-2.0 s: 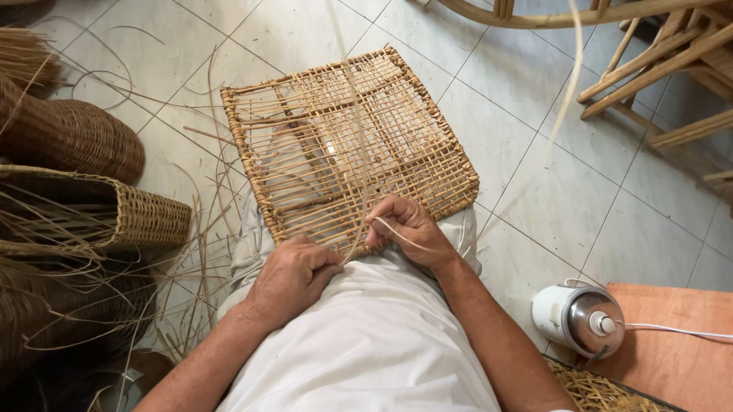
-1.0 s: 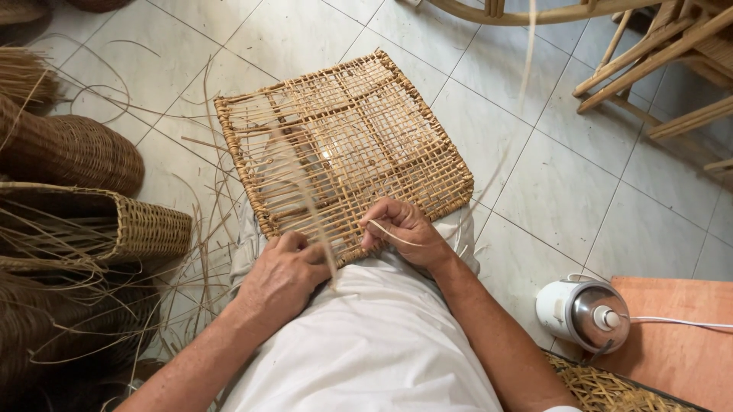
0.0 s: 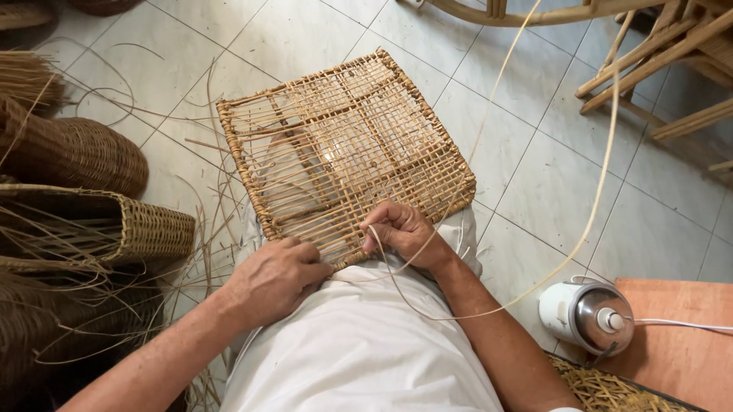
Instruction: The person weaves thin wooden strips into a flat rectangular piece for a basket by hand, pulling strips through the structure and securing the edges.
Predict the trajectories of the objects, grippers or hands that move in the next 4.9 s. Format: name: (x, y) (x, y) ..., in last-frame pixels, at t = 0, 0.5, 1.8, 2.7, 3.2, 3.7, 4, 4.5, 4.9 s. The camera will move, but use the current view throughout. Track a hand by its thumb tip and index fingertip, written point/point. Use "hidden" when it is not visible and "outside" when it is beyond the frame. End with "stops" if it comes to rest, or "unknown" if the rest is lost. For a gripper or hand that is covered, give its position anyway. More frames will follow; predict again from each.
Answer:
long thin rattan strip: (615, 97) (582, 78) (208, 47) (224, 48) (211, 50) (220, 15) (258, 45) (184, 28) (214, 59)
left hand: (323, 281)/(321, 280) (334, 278)/(341, 269) (348, 277)/(332, 255) (340, 275)/(344, 251) (337, 272)/(334, 249) (331, 264)/(326, 252) (343, 261)/(338, 252) (344, 258)/(339, 251) (347, 261)/(346, 247)

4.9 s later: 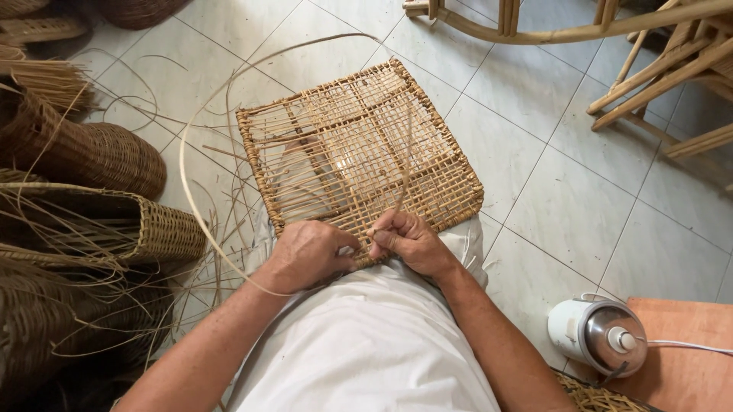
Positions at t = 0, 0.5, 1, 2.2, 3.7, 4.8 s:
long thin rattan strip: (240, 72) (231, 57) (286, 79) (284, 60) (242, 97) (239, 86)

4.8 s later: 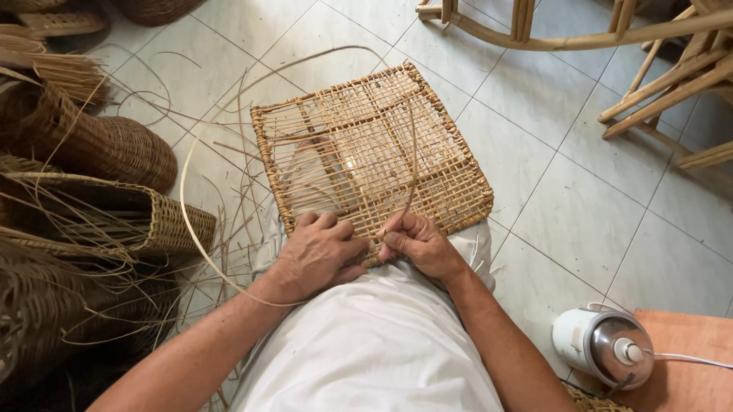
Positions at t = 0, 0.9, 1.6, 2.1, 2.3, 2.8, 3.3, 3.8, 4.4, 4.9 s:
long thin rattan strip: (252, 84) (257, 81) (252, 98) (259, 90) (261, 102) (238, 108) (238, 116) (231, 139) (232, 143) (237, 118)
left hand: (368, 272)/(356, 252) (368, 274)/(357, 252) (366, 272)/(358, 253) (364, 275)/(361, 251) (369, 271)/(360, 253) (359, 262)/(354, 253) (355, 271)/(349, 269) (326, 297)/(341, 285) (332, 293)/(343, 284) (351, 283)/(345, 267)

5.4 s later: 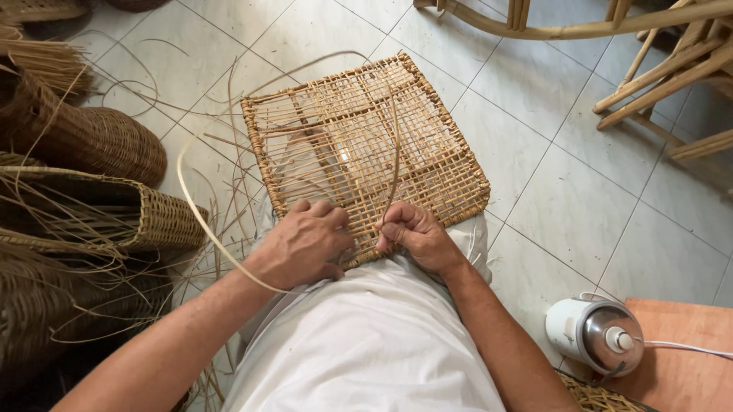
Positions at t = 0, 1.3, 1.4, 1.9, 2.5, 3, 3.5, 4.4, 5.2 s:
long thin rattan strip: (235, 103) (230, 103) (227, 105) (218, 107) (220, 106) (151, 27) (171, 84) (155, 77) (166, 97)
left hand: (344, 280)/(341, 251) (347, 228)/(336, 227) (347, 238)/(340, 231) (350, 245)/(343, 243) (349, 246)/(334, 245) (349, 242)/(337, 245) (343, 242)/(342, 247) (348, 245)/(339, 249) (351, 249)/(346, 252)

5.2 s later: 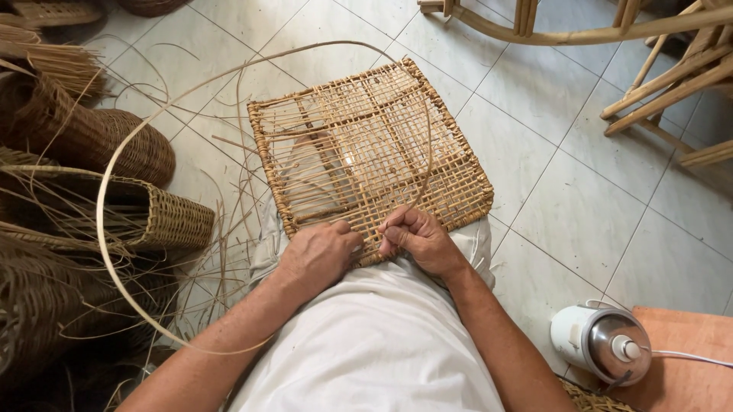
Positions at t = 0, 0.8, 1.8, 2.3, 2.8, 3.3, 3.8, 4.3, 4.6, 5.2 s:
rectangular woven rattan panel: (370, 165) (368, 164) (371, 167) (368, 166) (354, 165) (346, 164) (338, 165) (344, 168) (355, 164) (371, 163)
long thin rattan strip: (178, 98) (193, 102) (159, 123) (191, 173) (185, 155) (178, 140) (188, 134) (188, 124) (205, 144) (180, 103)
left hand: (355, 250)/(350, 253) (352, 246)/(348, 246) (345, 252)/(342, 257) (321, 236)/(327, 235) (325, 267)/(320, 270) (327, 265)/(319, 273) (334, 265)/(332, 268) (344, 260)/(343, 260) (353, 254)/(352, 249) (349, 252)/(346, 259)
right hand: (382, 229)/(381, 227) (382, 229)/(380, 228) (386, 230)/(386, 229) (387, 228)/(389, 228) (388, 235)/(384, 232) (385, 242)/(381, 240) (388, 249)/(384, 249) (389, 246)/(383, 246) (395, 244)/(389, 243) (398, 241)/(393, 237)

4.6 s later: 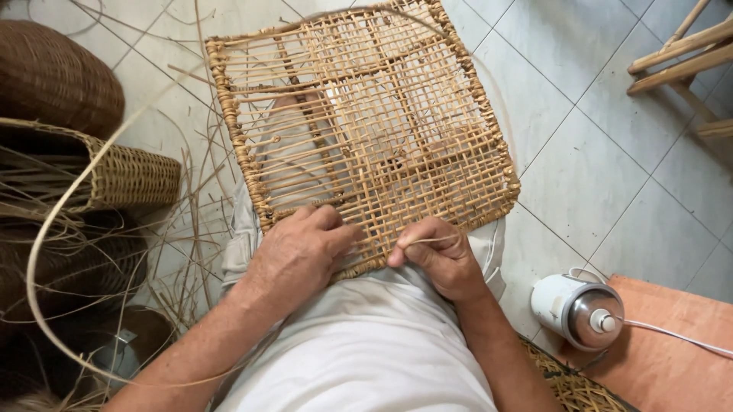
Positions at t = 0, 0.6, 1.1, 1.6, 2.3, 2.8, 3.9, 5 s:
rectangular woven rattan panel: (361, 137) (381, 137) (378, 143) (377, 133) (384, 143) (390, 149) (399, 155) (392, 159)
long thin rattan strip: (149, 104) (99, 41) (147, 61) (58, 42) (62, 28) outside (523, 336) (449, 336)
left hand: (354, 249)/(352, 243) (348, 242)/(344, 250) (354, 232)/(347, 235) (349, 225)/(348, 225) (354, 231)/(350, 224) (361, 236)/(363, 222) outside (97, 121)/(140, 88)
right hand: (407, 246)/(400, 244) (410, 241)/(405, 236) (407, 238)/(401, 233) (406, 235)/(401, 230) (407, 233)/(401, 230) (408, 234)/(402, 230) stops

